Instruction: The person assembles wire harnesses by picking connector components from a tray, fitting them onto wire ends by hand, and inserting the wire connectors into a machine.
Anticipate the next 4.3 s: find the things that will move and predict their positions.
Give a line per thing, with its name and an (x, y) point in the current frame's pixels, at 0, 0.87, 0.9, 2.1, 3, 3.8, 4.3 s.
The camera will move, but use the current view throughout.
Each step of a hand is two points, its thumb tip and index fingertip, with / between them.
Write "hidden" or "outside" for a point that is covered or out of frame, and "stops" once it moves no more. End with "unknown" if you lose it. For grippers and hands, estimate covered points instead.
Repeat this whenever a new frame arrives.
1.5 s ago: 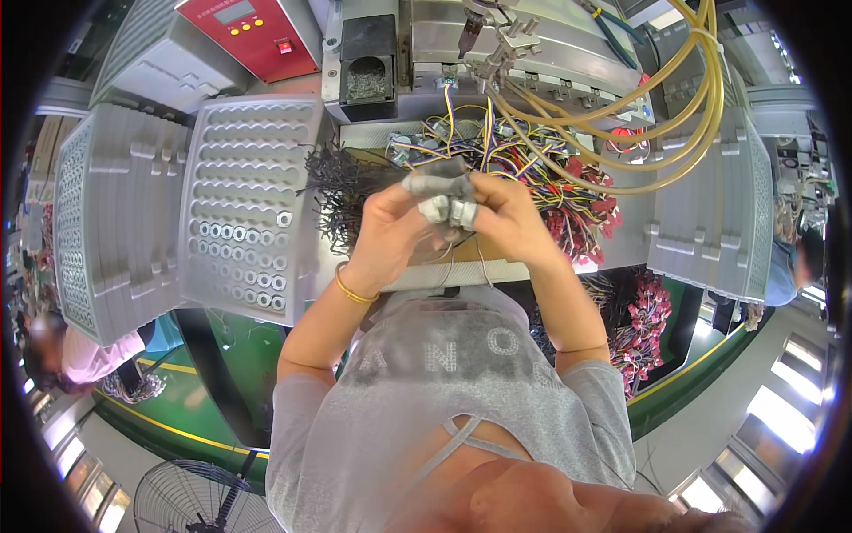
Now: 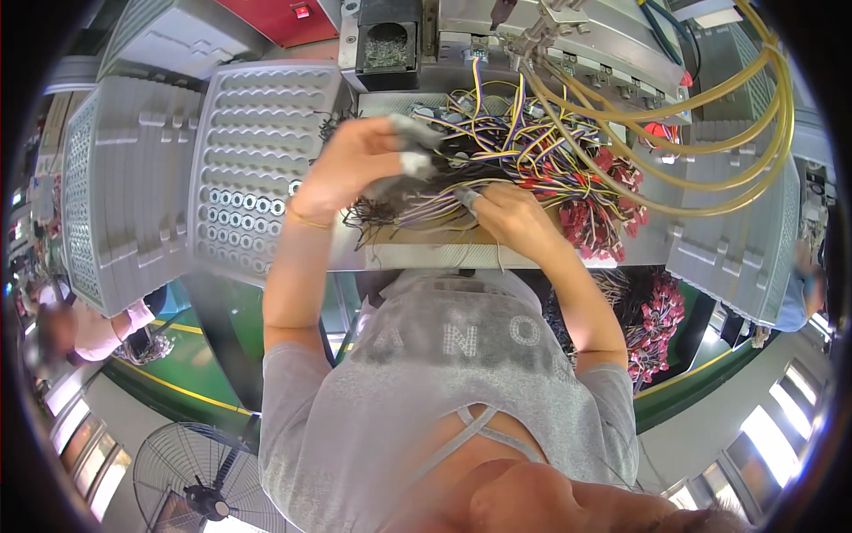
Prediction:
wire harness with small connector: (462, 195) (433, 206) (424, 199) (451, 188) (615, 122) hidden hidden
left hand: (417, 151)/(431, 137) (394, 208)/(401, 185) (383, 202)/(384, 175) (444, 208)/(448, 164) (490, 211)/(500, 177) (385, 193)/(390, 166) (398, 212)/(399, 184)
right hand: (485, 214)/(471, 198) (462, 216)/(458, 202) (472, 211)/(467, 197) (472, 192)/(479, 192) (619, 123)/(613, 129) (672, 124)/(671, 134) (678, 132)/(687, 122)

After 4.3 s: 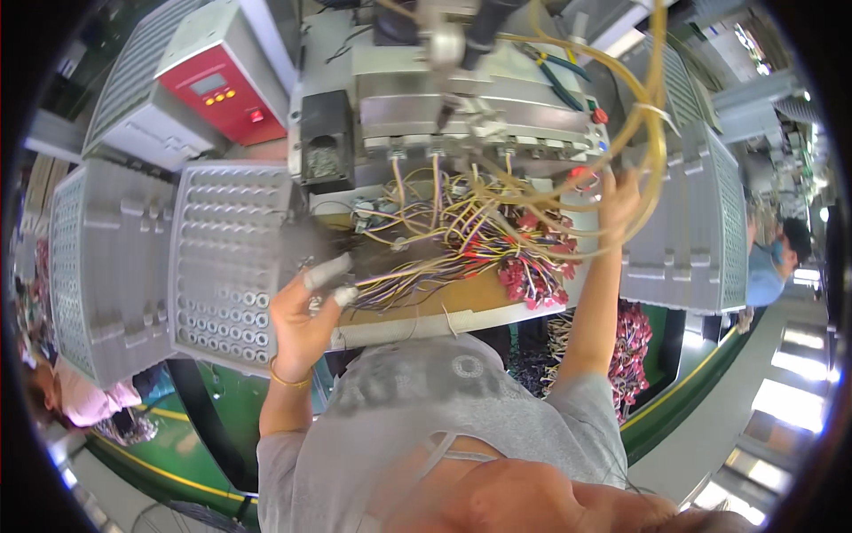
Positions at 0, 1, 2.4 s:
wire harness with small connector: hidden (392, 255) (412, 262)
small round metal component: hidden (191, 270) (405, 259)
left hand: (350, 294)/(348, 270) (202, 272)/(191, 259) (394, 277)/(397, 249)
right hand: (600, 173)/(609, 161) (400, 274)/(398, 260) (423, 270)/(435, 269)

